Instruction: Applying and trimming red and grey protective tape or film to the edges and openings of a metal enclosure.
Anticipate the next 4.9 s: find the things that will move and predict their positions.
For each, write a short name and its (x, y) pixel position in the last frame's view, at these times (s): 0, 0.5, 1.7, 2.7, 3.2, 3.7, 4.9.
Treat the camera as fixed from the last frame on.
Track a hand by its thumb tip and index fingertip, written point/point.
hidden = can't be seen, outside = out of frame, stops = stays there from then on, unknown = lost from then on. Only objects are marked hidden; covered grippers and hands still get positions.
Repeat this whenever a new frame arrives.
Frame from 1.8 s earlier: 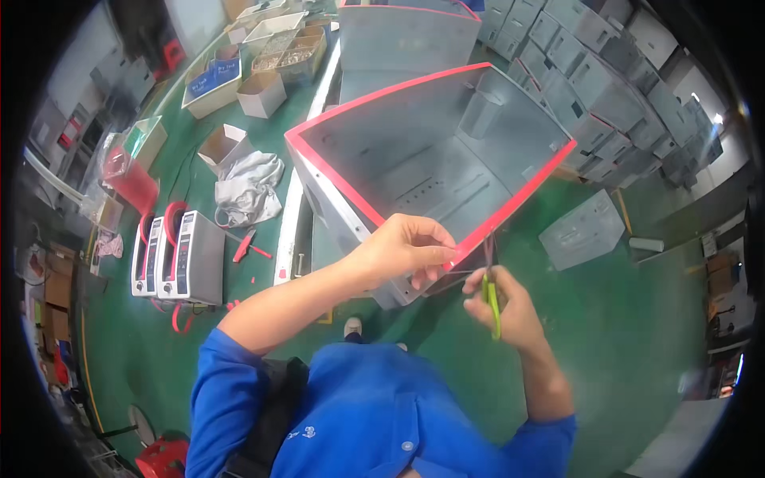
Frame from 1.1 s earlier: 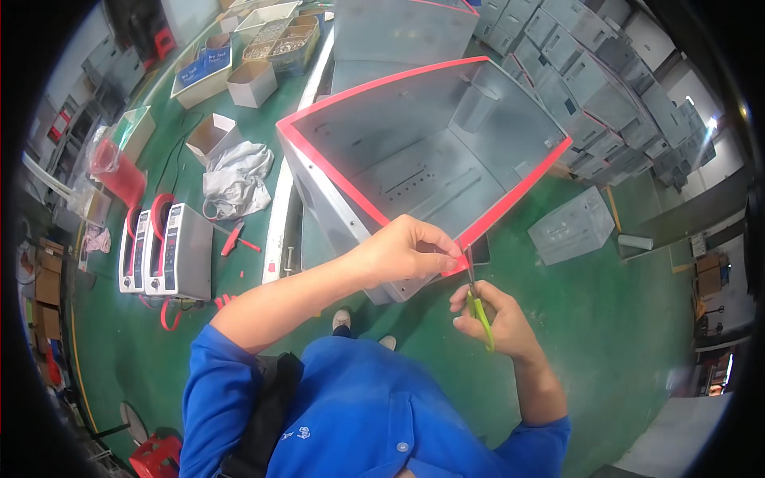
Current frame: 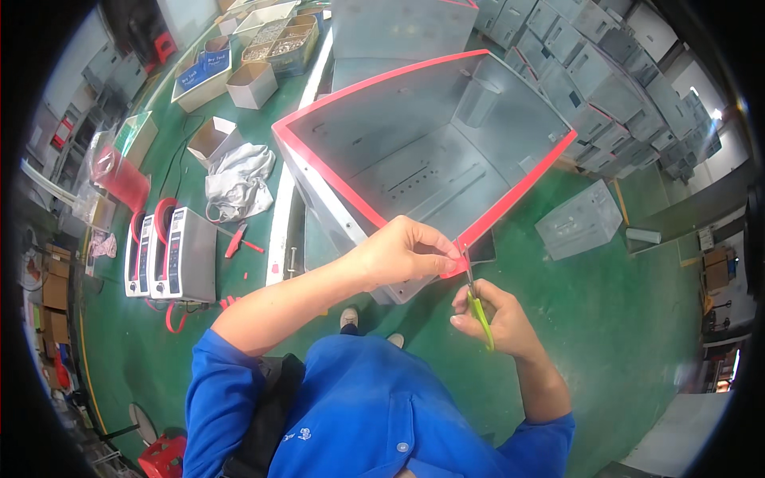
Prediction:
green-handled scissors: (473, 298) (475, 295) (497, 291) (476, 296) (476, 284) (471, 285) (407, 346)
red tape strip: (518, 191) (517, 192) (512, 201) (501, 211) (500, 209) (498, 206) (493, 213)
left hand: (449, 266)/(454, 260) (449, 266)/(453, 262) (417, 283)/(429, 276) (381, 302)/(400, 285) (380, 302)/(399, 285) (384, 304)/(401, 286) (377, 329)/(384, 310)
right hand: (453, 323)/(458, 306) (454, 319)/(462, 310) (469, 297)/(477, 289) (449, 306)/(461, 287) (459, 282)/(467, 255) (460, 282)/(465, 255) (398, 328)/(395, 302)

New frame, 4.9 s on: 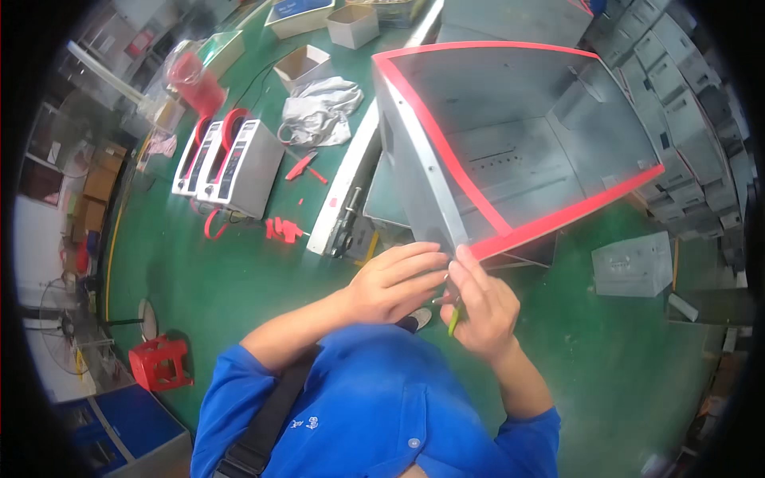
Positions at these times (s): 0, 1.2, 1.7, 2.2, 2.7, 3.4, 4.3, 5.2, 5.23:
green-handled scissors: (455, 314) (312, 211) (313, 183) stops
red tape strip: (440, 149) (440, 149) (440, 149) (440, 149) (442, 134) (448, 134) (404, 141) (405, 134) (406, 134)
left hand: (422, 290)/(439, 271) (317, 217)/(330, 212) (306, 184)/(306, 172) (439, 274)/(461, 258) (424, 253)/(439, 238) (388, 78)/(388, 67) (429, 266)/(449, 262) (471, 247)/(471, 236) (471, 248)/(471, 236)
right hand: (445, 296)/(454, 266) (333, 250)/(341, 242) (541, 279)/(564, 249) (489, 281)/(497, 253) (521, 229)/(520, 214) (534, 222)/(533, 205) (505, 261)/(497, 227) (574, 245)/(578, 212) (573, 246)/(578, 213)

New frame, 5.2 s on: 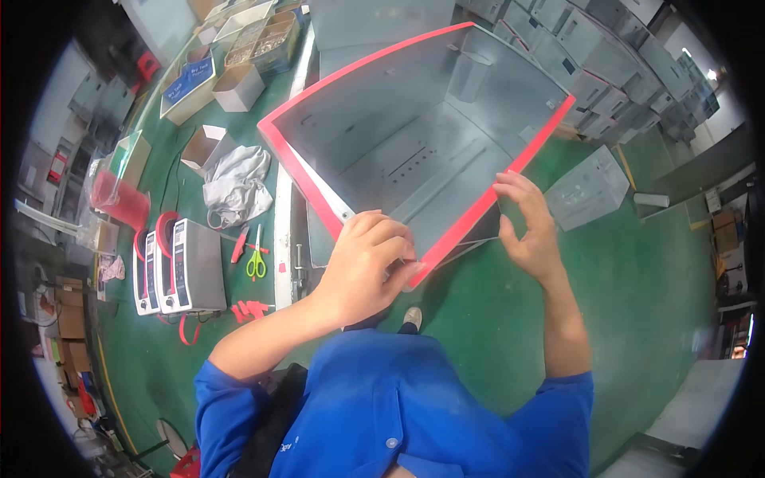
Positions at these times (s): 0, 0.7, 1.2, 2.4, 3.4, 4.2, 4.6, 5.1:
red tape strip: (311, 191) (311, 196) (312, 196) (315, 202) (315, 201) (326, 195) (322, 200) (314, 204)
left hand: (412, 267)/(406, 258) (417, 273)/(408, 258) (412, 257)/(402, 255) (405, 257)/(404, 262) (409, 285)/(417, 264) (362, 258)/(359, 244) (375, 261)/(376, 255) (387, 291)/(394, 274)
right hand: (509, 219)/(500, 189) (507, 220)/(497, 189) (507, 219)/(495, 190) (508, 219)/(495, 188) (499, 225)/(490, 188) (410, 340)/(398, 327) (443, 280)/(431, 265) (430, 274)/(421, 263)

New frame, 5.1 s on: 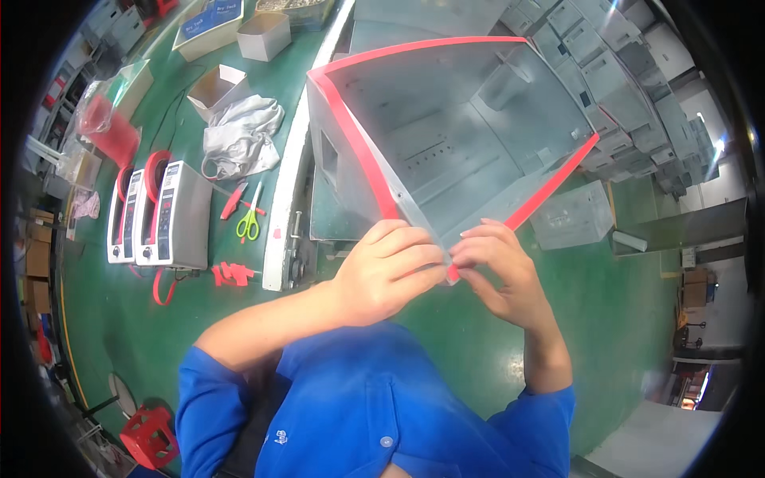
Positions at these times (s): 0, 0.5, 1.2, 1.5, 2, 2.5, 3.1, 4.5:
left hand: (423, 281)/(439, 266) (428, 276)/(456, 267) (434, 276)/(444, 268) (433, 276)/(438, 269) (423, 279)/(446, 267) (424, 276)/(441, 270) (396, 281)/(417, 270) (421, 251)/(415, 251)
right hand: (466, 271)/(464, 259) (467, 267)/(469, 260) (491, 271)/(486, 249) (488, 274)/(482, 252) (488, 275)/(480, 250) (487, 275)/(479, 250) (478, 282)/(468, 260) (469, 280)/(472, 261)

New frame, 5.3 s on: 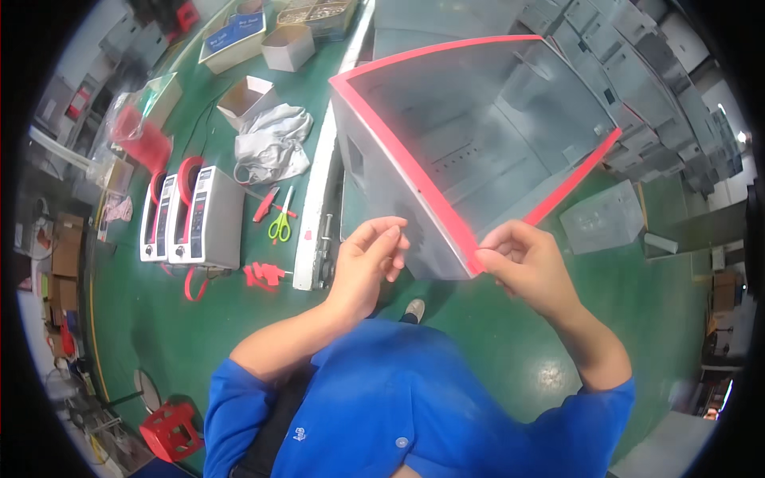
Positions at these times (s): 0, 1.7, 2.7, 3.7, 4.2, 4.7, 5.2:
left hand: (396, 229)/(403, 223) (397, 249)/(403, 244) unknown
right hand: (483, 256)/(487, 253) (473, 257)/(482, 256) (475, 265)/(486, 257) (477, 287)/(477, 268) (467, 192)/(451, 161) (379, 110)/(354, 129) (383, 105)/(364, 122)

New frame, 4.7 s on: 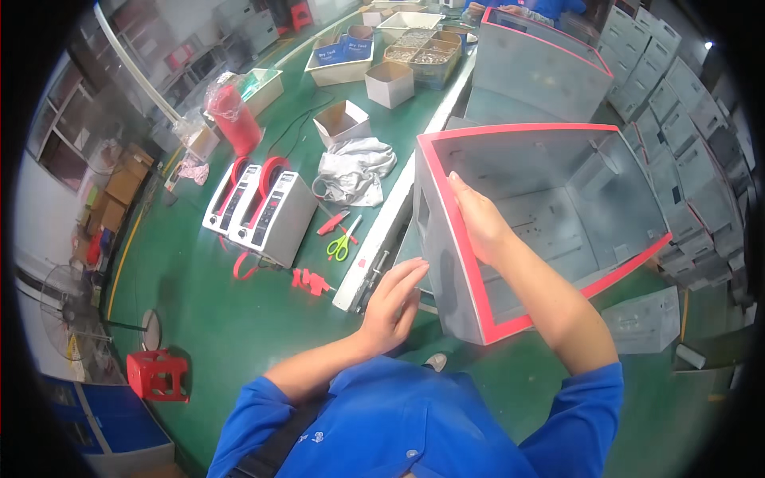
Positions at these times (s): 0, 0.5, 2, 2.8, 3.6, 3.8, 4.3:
left hand: (412, 296)/(426, 266) (437, 260)/(465, 233) (421, 186)/(444, 161) (478, 355)/(498, 337) (462, 346)/(457, 283) (460, 310)/(452, 241) (250, 255)/(237, 254)
right hand: (453, 175)/(429, 185) (457, 172)/(439, 181) (542, 274)/(542, 247) (415, 221)/(426, 169) (501, 340)/(506, 269) (495, 299)/(502, 229) (481, 258)/(492, 199)

